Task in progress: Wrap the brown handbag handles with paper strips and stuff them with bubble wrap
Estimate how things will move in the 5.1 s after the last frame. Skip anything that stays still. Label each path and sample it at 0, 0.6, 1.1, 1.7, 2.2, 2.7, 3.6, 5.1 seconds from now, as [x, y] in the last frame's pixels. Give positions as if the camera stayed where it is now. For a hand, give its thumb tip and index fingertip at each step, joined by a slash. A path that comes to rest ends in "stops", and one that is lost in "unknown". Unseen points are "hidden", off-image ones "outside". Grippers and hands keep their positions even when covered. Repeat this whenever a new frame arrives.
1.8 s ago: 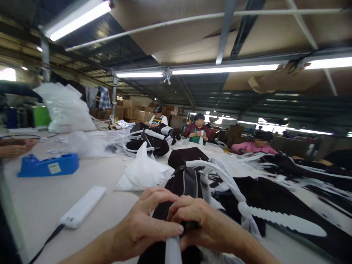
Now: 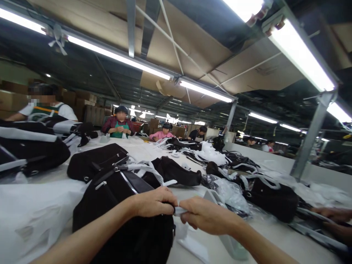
black handbag with white-wrapped handles: [121, 219] [117, 216] [117, 216] [117, 215] [115, 217] [115, 217] [113, 219] [126, 204]
white paper strip: [180, 211] [173, 214] [177, 211] [173, 210] [173, 212] [172, 205] [180, 211] [184, 200]
left hand: [171, 215]/[174, 217] [170, 214]/[175, 211] [170, 213]/[171, 215] [170, 213]/[171, 214] [171, 215]/[170, 220] [173, 212]/[169, 220] [170, 215]/[175, 218] [172, 203]/[169, 210]
right hand: [187, 221]/[191, 230] [175, 220]/[175, 224] [172, 218]/[171, 207] [176, 207]/[174, 214] [175, 205]/[176, 214] [173, 214]/[170, 212] [181, 214]/[178, 211] unknown

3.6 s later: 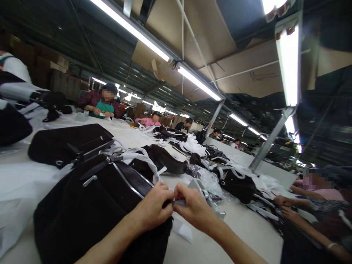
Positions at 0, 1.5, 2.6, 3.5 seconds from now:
black handbag with white-wrapped handles: [102, 214] [118, 196] [101, 206] [100, 205]
white paper strip: [179, 202] [181, 191] [180, 192] [177, 189]
left hand: [168, 206]/[174, 209] [170, 194]/[166, 200] [166, 197]/[166, 200] [168, 206]/[164, 201]

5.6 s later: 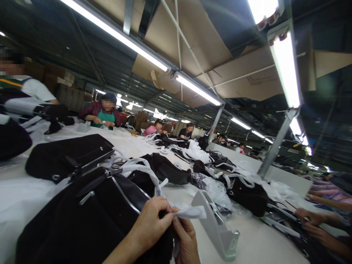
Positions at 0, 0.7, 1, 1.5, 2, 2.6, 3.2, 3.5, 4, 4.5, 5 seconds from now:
black handbag with white-wrapped handles: [96, 224] [95, 227] [94, 228] [94, 227] [93, 229] stops
white paper strip: [188, 213] [171, 210] [172, 209] [170, 210] [170, 205] [171, 209] [170, 206] [174, 208] [181, 201] stops
left hand: [172, 214]/[172, 223] [170, 215]/[173, 221] [169, 213]/[173, 218] [166, 213]/[170, 214] [167, 212]/[164, 207] [172, 211]/[176, 217] [170, 211]/[174, 218] [170, 210]/[171, 219] [169, 211]/[170, 218] [170, 210]/[170, 218] [169, 210]/[167, 216]

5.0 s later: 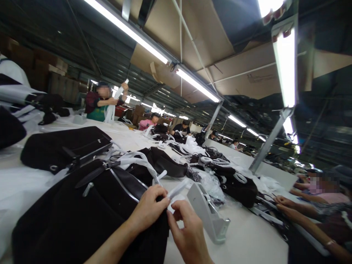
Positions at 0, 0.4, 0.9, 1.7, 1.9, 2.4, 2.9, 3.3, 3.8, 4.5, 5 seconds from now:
black handbag with white-wrapped handles: [93, 216] [93, 216] [94, 217] [92, 213] [93, 215] [93, 218] [93, 217] [94, 218] [95, 217] [105, 210] [107, 210]
white paper strip: [177, 191] [175, 190] [175, 189] [176, 189] [177, 187] [176, 187] [175, 187] [172, 185] [173, 183] [182, 191] [187, 194]
left hand: [167, 199]/[165, 204] [167, 198]/[164, 204] [167, 199]/[165, 204] [169, 197]/[166, 204] [169, 198]/[166, 204] [169, 197]/[165, 204] [167, 197]/[163, 203] [167, 196]/[163, 202] [169, 196]/[164, 200] [170, 200]/[171, 205] [170, 206]/[174, 204]
right hand: [170, 211]/[169, 211] [173, 206]/[166, 211] [175, 200]/[175, 210] [171, 200]/[169, 205] [168, 201]/[169, 206] [174, 201]/[174, 207] [172, 206]/[163, 202] [170, 202]/[165, 205] [180, 192]/[177, 198] [174, 196]/[169, 198] [175, 198]/[169, 196]

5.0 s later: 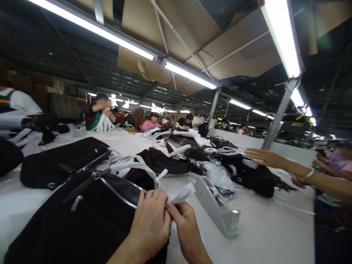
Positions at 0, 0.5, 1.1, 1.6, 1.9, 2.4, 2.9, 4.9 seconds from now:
black handbag with white-wrapped handles: [91, 226] [94, 227] [93, 230] [92, 229] [93, 226] [92, 226] [94, 222] outside
white paper strip: [181, 194] [182, 191] [185, 192] [179, 192] [180, 191] [179, 191] [181, 202] [36, 107]
left hand: [164, 210]/[170, 206] [177, 232]/[191, 219] [170, 202]/[174, 209] [166, 201]/[168, 207] [166, 200]/[168, 207] [166, 201]/[168, 207] [164, 203]/[164, 199] unknown
right hand: [165, 201]/[162, 199] [172, 197]/[167, 204] [171, 199]/[170, 205] [169, 208]/[172, 206] [169, 210]/[171, 214] [167, 204]/[169, 209] [162, 196]/[162, 191] [10, 133]/[14, 121]

